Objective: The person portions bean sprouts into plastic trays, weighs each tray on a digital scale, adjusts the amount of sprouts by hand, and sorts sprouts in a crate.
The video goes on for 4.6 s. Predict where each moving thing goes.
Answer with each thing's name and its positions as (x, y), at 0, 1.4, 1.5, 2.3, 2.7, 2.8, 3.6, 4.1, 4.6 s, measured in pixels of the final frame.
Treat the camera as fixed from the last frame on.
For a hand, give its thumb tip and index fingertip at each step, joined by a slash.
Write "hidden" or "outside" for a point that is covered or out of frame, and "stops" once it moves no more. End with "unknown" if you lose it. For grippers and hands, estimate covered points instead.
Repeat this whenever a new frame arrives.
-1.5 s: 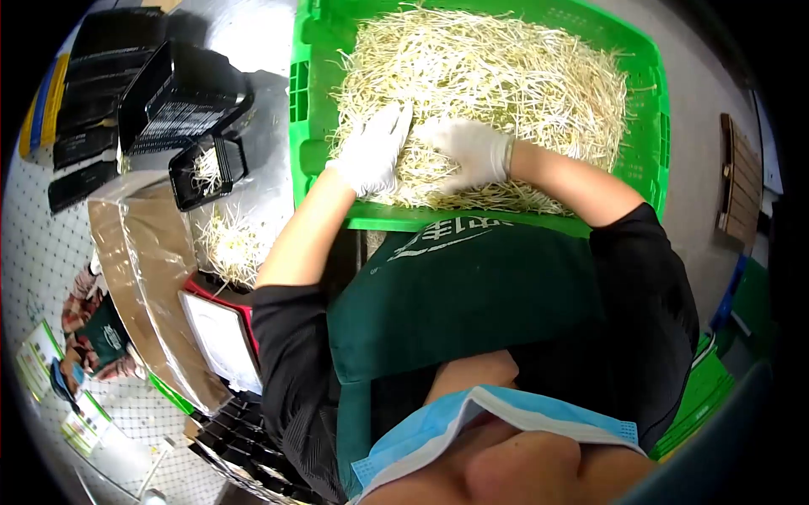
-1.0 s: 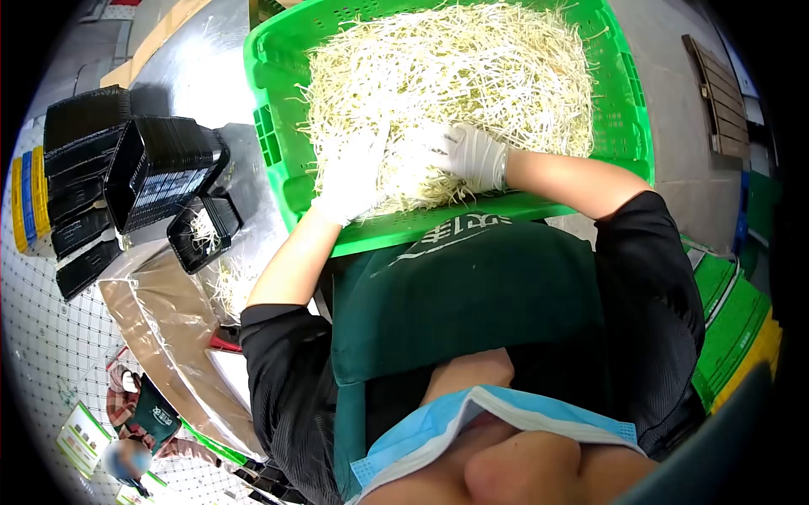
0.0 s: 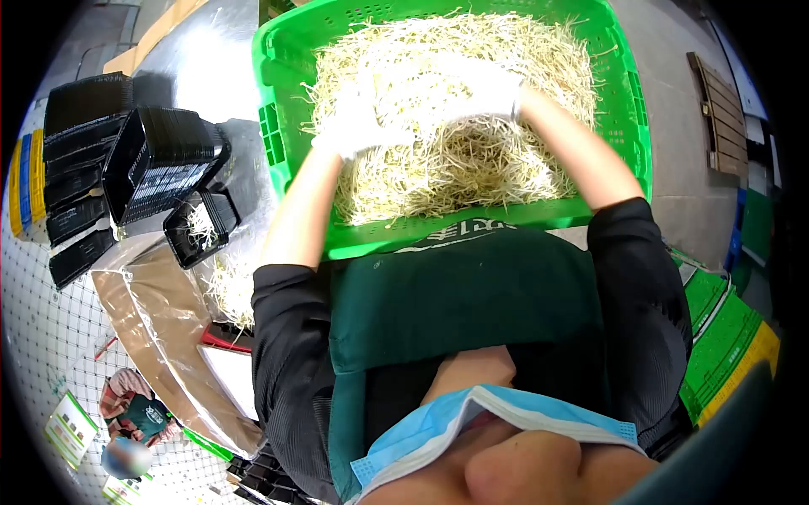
bunch of bean sprouts: (417, 107) (530, 140) (525, 139) (548, 73) (476, 85) (464, 110) (489, 101) (471, 90) (420, 119)
left hand: (408, 136)/(378, 70) (530, 157)/(523, 97) (533, 134)/(524, 82) (472, 158)/(488, 122) (458, 143)/(478, 112) (463, 135)/(475, 105) (459, 105)/(455, 72) (422, 149)/(449, 115) (399, 173)/(371, 117)
right hand: (456, 120)/(432, 66) (542, 166)/(539, 100) (539, 150)/(535, 89) (563, 97)/(540, 51) (454, 93)/(455, 79) (455, 115)/(456, 107) (516, 126)/(496, 56) (469, 112)/(441, 56) (428, 146)/(416, 82)

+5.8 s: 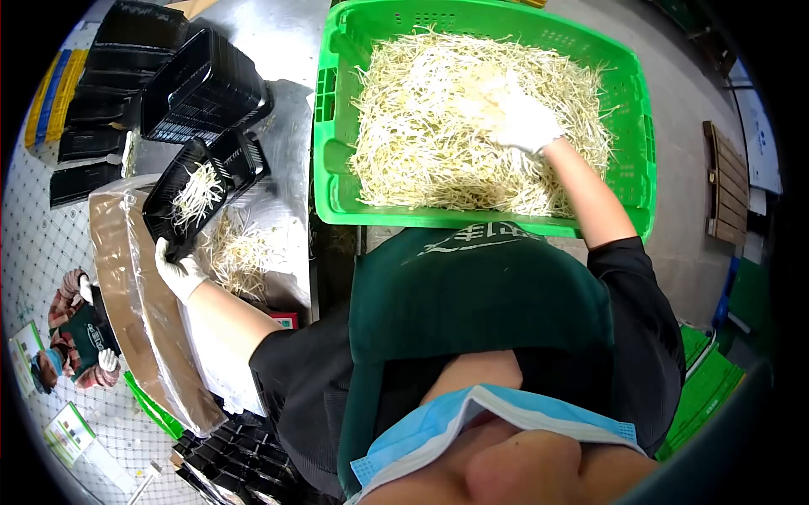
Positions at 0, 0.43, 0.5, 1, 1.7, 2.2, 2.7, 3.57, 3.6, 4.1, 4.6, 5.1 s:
black plastic tray: (188, 197) (354, 120) (363, 118) (400, 115) (217, 363) (213, 360) (209, 368) (212, 372) (213, 371) (207, 371) (215, 357) (201, 367)
bunch of bean sprouts: (483, 101) (482, 109) (487, 106) (396, 99) (216, 382) (199, 364) (201, 360) (205, 379) (206, 377) (201, 374) (206, 349) (195, 360)
small tuft of bean sprouts: hidden hidden hidden hidden hidden hidden (198, 297) (219, 183) stops
left hand: (161, 238)/(164, 223) (288, 142)/(290, 119) (295, 139)/(297, 118) (395, 158)/(331, 109) (211, 392)/(198, 385) (207, 363)/(192, 354) (208, 364)/(197, 354) (228, 375)/(206, 377) (228, 369)/(205, 370) (212, 363)/(196, 358) (232, 356)/(202, 349) (227, 360)/(187, 361)
right hand: (490, 135)/(483, 90) (493, 158)/(477, 94) (497, 158)/(479, 94) (422, 93)/(366, 66) (233, 371)/(206, 372) (209, 334)/(183, 333) (196, 318)/(188, 317) (187, 347)/(167, 336) (189, 357)/(169, 345) (206, 367)/(198, 357) (128, 279)/(129, 271) (112, 323)/(114, 315)

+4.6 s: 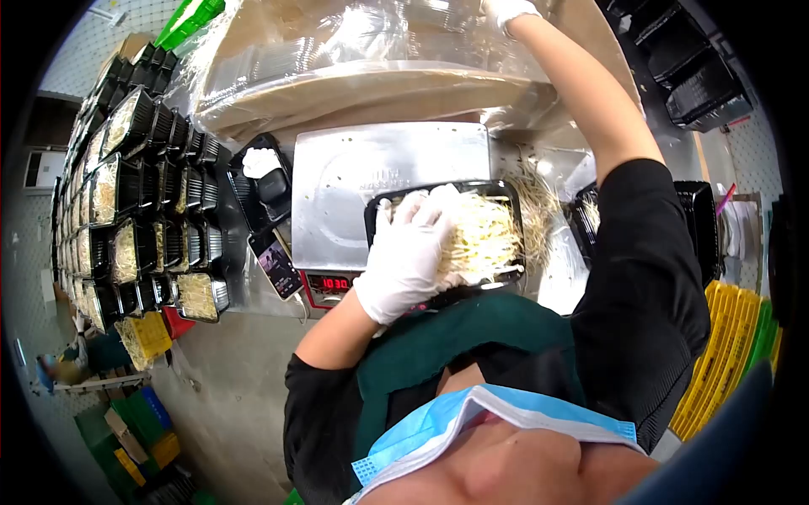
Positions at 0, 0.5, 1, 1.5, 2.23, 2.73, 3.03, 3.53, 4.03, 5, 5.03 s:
black plastic tray: (445, 240) (446, 235) (446, 293) (448, 223) (447, 238) (444, 237) (419, 237) (188, 292) (193, 308) hidden hidden
clear plastic lid: hidden hidden (443, 266) (447, 211) (447, 231) (444, 226) (420, 232) (181, 292) (185, 307) hidden hidden
bunch of bean sprouts: (468, 236) (468, 235) (446, 293) (446, 224) (447, 240) (439, 239) (419, 240) (181, 293) (185, 307) hidden hidden
left hand: (453, 276)/(454, 213) (460, 283)/(448, 196) (368, 277)/(339, 208) (373, 188)/(360, 165) (390, 269)/(403, 262) (467, 336)/(476, 327) (418, 272)/(436, 268) (182, 314)/(188, 309) (194, 339)/(184, 329) (589, 396)/(592, 376) (588, 396)/(591, 377)
right hand: (488, 17)/(493, 18) (512, 14)/(510, 16) (561, 287)/(570, 223) (502, 172)/(496, 159) (512, 259)/(498, 253) (458, 195)/(460, 149) (431, 211)/(441, 168) (598, 301)/(604, 283) (592, 373)/(602, 358) (603, 372)/(609, 365) (601, 375)/(607, 366)

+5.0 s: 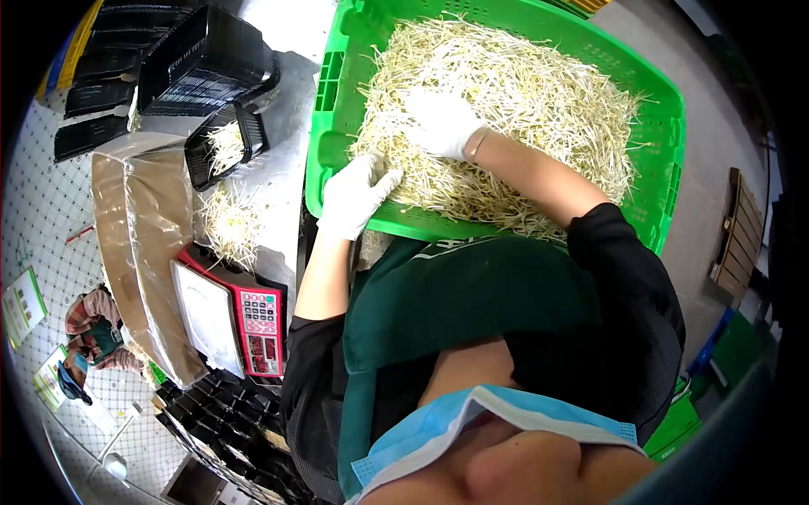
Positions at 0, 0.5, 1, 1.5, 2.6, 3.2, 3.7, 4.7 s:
left hand: (399, 176)/(382, 161) (401, 173)/(385, 154) (402, 165)/(387, 144) (520, 101)/(485, 72) (544, 140)/(521, 118) (532, 171)/(535, 127) (531, 174)/(535, 125) (557, 203)/(566, 193)
right hand: (407, 129)/(414, 106) (517, 95)/(514, 72) (452, 62)/(467, 42) (538, 99)/(542, 64) (514, 56)/(519, 44) (531, 71)/(517, 66) outside (521, 174)/(499, 131)

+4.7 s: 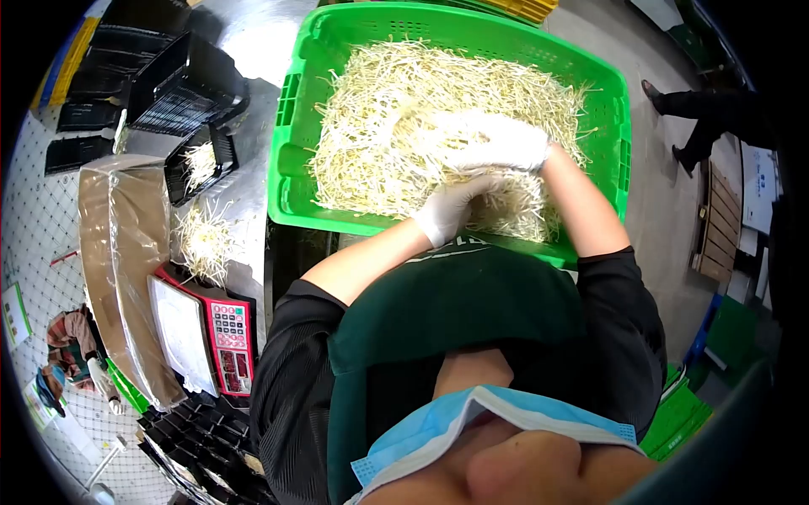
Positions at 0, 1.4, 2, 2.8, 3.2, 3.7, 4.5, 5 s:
bunch of bean sprouts: (436, 139) (407, 131) (403, 150) (408, 153) (426, 120) (431, 128) (425, 119) (478, 120)
left hand: (495, 183)/(505, 175) (380, 158)/(377, 97) (389, 185)/(398, 109) (398, 172)/(399, 108) (369, 142)/(369, 105) (407, 174)/(430, 151) (424, 132)/(394, 76) (355, 166)/(352, 119)
right hand: (455, 159)/(433, 126) (500, 118)/(522, 74) (499, 221)/(485, 157) (427, 189)/(446, 131) (488, 141)/(483, 100) (437, 105)/(441, 70) (436, 145)/(445, 82) (492, 141)/(470, 89)

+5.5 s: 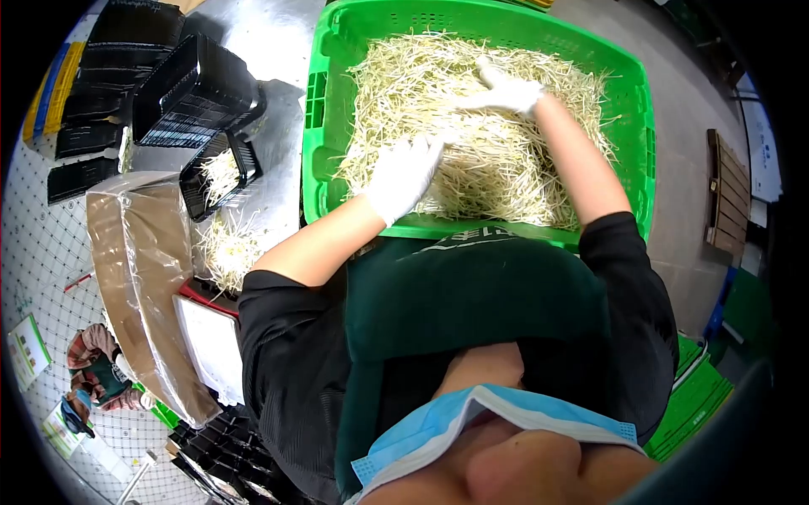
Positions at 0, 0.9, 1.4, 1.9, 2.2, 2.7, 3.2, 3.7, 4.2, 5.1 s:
black plastic tray: (214, 177) (221, 165) (189, 195) (281, 180) (259, 221) (211, 337) (209, 350) (212, 346) (204, 360) (208, 362)
bunch of bean sprouts: (458, 111) (432, 127) (452, 117) (423, 128) (234, 235) (207, 363) (204, 355) (204, 341) (198, 346) (208, 362)
small tuft of bean sprouts: (220, 174) (227, 164) (194, 192) (287, 182) hidden hidden hidden hidden hidden hidden
left hand: (431, 163)/(448, 132) (199, 192)/(191, 194) (156, 233)/(157, 228) (235, 224)/(218, 196) (259, 261)/(202, 248) (221, 368)/(213, 364) (209, 346)/(184, 358) (206, 353)/(193, 352) (203, 359)/(191, 350) (219, 442)/(216, 430)
right hand: (457, 113)/(470, 66) (450, 165)/(440, 88) (470, 152)/(458, 78) (475, 149)/(411, 65) (251, 194)/(175, 215) (224, 366)/(195, 363) (214, 358)/(194, 362) (204, 319)/(184, 329) (179, 309)/(175, 315) (172, 190)/(160, 196)

